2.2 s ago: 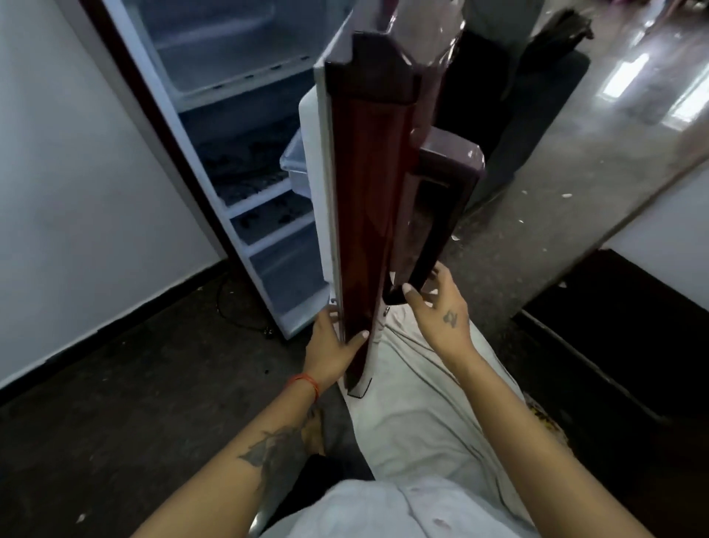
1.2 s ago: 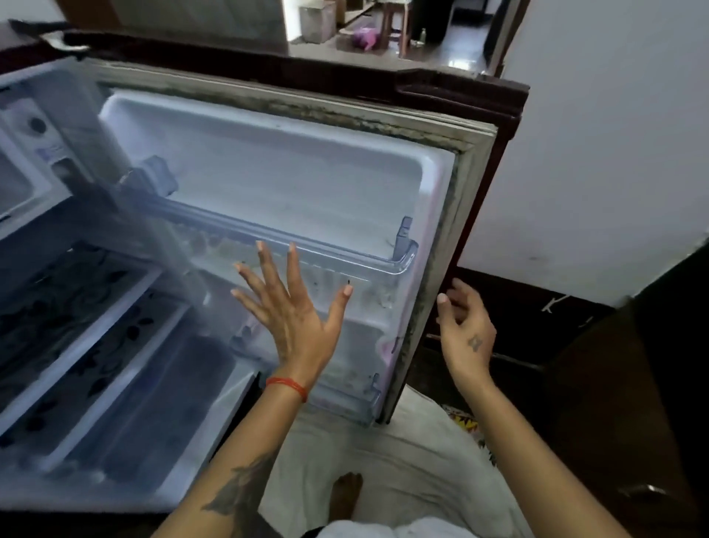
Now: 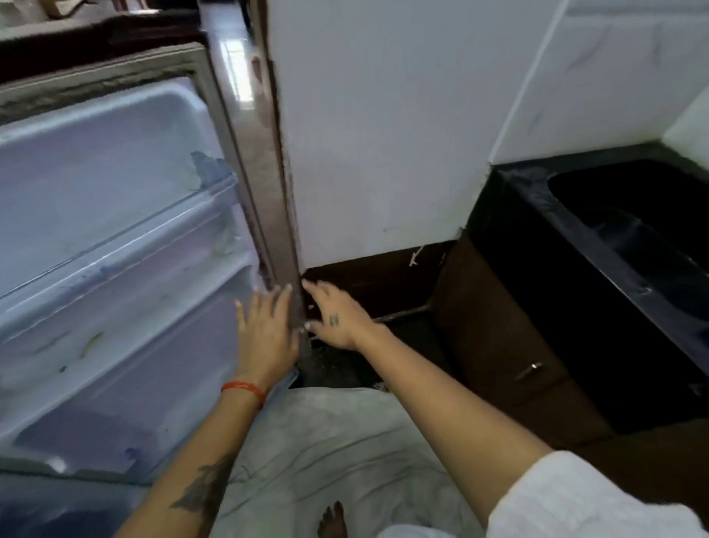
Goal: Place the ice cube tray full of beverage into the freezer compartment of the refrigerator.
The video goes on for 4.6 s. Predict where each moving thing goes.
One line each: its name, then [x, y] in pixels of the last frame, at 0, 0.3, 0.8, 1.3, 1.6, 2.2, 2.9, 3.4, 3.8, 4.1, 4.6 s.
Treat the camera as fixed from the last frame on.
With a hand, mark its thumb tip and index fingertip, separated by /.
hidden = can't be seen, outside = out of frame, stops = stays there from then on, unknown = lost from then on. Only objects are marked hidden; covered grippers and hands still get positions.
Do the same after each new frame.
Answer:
white ice cube tray with orange beverage: hidden outside outside outside outside outside [553, 303] [317, 367] [109, 531] outside outside
left hand: [296, 330]/[285, 286] [394, 404]/[391, 385] [634, 375]/[635, 358] outside outside outside [506, 326]/[484, 306] [258, 452]/[241, 424] outside outside unknown
right hand: [307, 323]/[305, 279] [460, 407]/[455, 387] [695, 415]/[694, 384] outside outside outside [653, 320]/[650, 306] [397, 339]/[394, 329] [210, 424]/[198, 421] [27, 526]/[3, 534] outside

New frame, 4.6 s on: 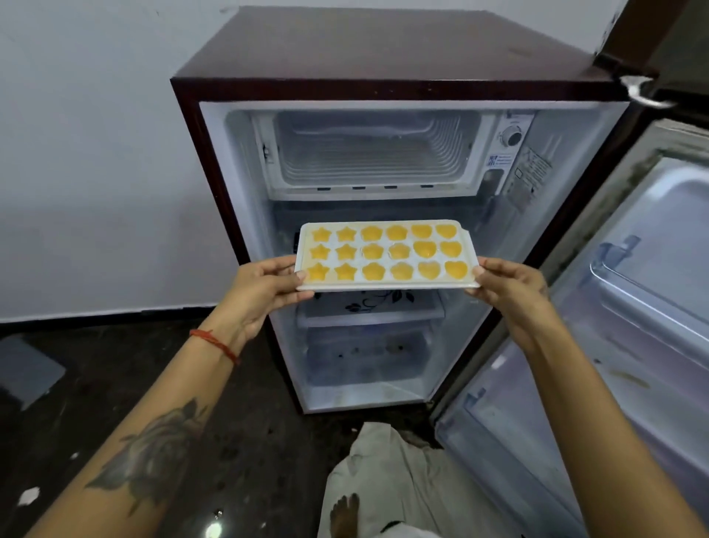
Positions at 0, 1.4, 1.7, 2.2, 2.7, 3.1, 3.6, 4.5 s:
maroon refrigerator door: [615, 344] [615, 344] [615, 344] [615, 344] [615, 344] outside outside outside
white ice cube tray with orange beverage: [385, 254] [368, 163] stops
left hand: [305, 278]/[303, 262] [308, 178]/[304, 175] [308, 171]/[306, 172] [365, 251]/[357, 236] [463, 459]/[461, 420] outside outside outside
right hand: [470, 270]/[468, 261] [427, 169]/[425, 162] [426, 165]/[429, 155] [436, 236]/[441, 221] [559, 489]/[562, 453] outside outside outside

